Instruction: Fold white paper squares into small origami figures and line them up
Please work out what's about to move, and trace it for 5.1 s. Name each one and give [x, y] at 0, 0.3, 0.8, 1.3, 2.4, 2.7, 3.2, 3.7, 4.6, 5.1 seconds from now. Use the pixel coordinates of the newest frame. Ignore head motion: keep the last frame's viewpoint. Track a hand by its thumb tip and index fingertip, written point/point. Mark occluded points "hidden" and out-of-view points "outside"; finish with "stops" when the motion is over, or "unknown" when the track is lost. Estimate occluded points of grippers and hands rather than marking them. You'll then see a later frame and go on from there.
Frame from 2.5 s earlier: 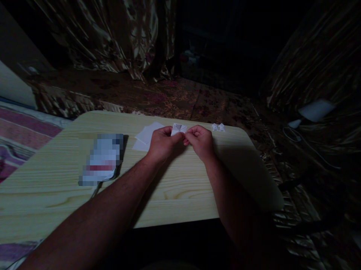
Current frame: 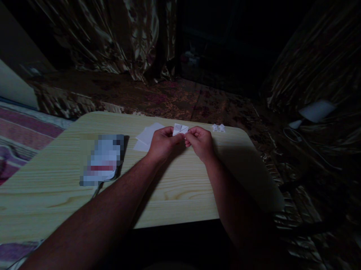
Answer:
left hand: [185, 135]/[183, 135] [185, 135]/[183, 135] [183, 134]/[183, 135] [183, 134]/[182, 135] [187, 138]/[186, 138] [186, 139]/[185, 137] [186, 139]/[184, 139] [187, 140]/[185, 141] [187, 142]/[185, 142] [188, 143]/[187, 141]

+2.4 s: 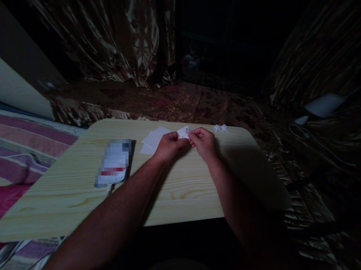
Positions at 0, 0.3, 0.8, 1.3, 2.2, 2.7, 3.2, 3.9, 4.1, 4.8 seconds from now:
left hand: [190, 140]/[189, 139] [189, 140]/[188, 139] [189, 140]/[187, 141] [190, 141]/[188, 142] [190, 144]/[189, 144] [191, 145]/[190, 142] [184, 138]/[183, 132] [186, 140]/[182, 133] [189, 142]/[186, 142] [186, 139]/[184, 141]
right hand: [190, 133]/[191, 135] [187, 137]/[189, 138] [188, 138]/[189, 138] [187, 139]/[187, 139] [187, 139]/[186, 138] [187, 139]/[187, 140] [184, 142]/[186, 144] [188, 138]/[189, 138] [189, 136]/[190, 136] [188, 139]/[188, 137]

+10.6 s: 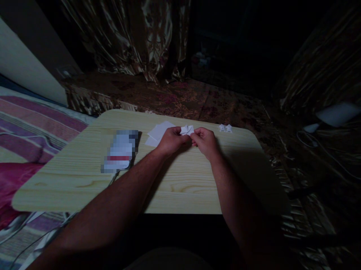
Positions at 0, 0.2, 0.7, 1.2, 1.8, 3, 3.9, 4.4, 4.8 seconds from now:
white folded paper origami figure: [187, 130] [189, 130] [192, 130] [191, 131] [191, 131] [185, 131] [184, 145] [185, 148] [186, 150]
left hand: [191, 137]/[191, 135] [193, 137]/[192, 135] [192, 138]/[189, 140] [194, 140]/[191, 140] [194, 141]/[192, 140] [189, 133]/[187, 135] [188, 140]/[188, 140] [189, 143]/[188, 143] [188, 146]/[188, 147]
right hand: [191, 134]/[192, 135] [192, 133]/[193, 135] [191, 136]/[190, 135] [191, 136]/[188, 133] [191, 135]/[188, 134] [190, 138]/[191, 139] [190, 142]/[189, 139] [190, 143]/[191, 141] [191, 146]/[190, 143]

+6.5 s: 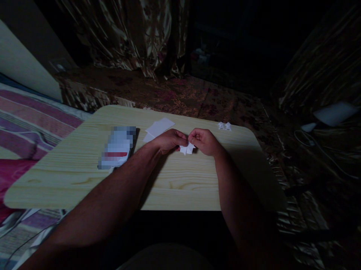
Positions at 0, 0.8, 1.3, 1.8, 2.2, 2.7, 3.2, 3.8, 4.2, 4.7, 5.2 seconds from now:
white folded paper origami figure: [187, 149] [188, 127] stops
left hand: [189, 145]/[186, 145] [191, 132]/[188, 131] stops
right hand: [189, 140]/[189, 140] [194, 128]/[196, 129] [194, 128]/[196, 129] [194, 130]/[196, 130] [193, 130]/[196, 130] [194, 130]/[196, 130] [193, 130]/[195, 130] [193, 130]/[196, 130] [193, 130]/[195, 130] [192, 130]/[194, 130] [192, 131]/[193, 132]

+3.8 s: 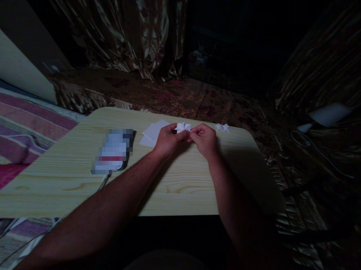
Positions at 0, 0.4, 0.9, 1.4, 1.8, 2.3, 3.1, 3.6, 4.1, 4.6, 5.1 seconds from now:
white folded paper origami figure: [184, 128] [183, 128] [183, 128] [183, 129] [184, 126] [186, 126] [189, 132] stops
left hand: [191, 132]/[188, 131] [189, 133]/[188, 132] [189, 133]/[188, 133] [189, 133]/[188, 133] [188, 134]/[188, 134] [188, 132]/[185, 131] [186, 133]/[182, 125] [187, 133]/[184, 127] [188, 134]/[185, 129] [188, 135]/[185, 129] [188, 134]/[182, 125]

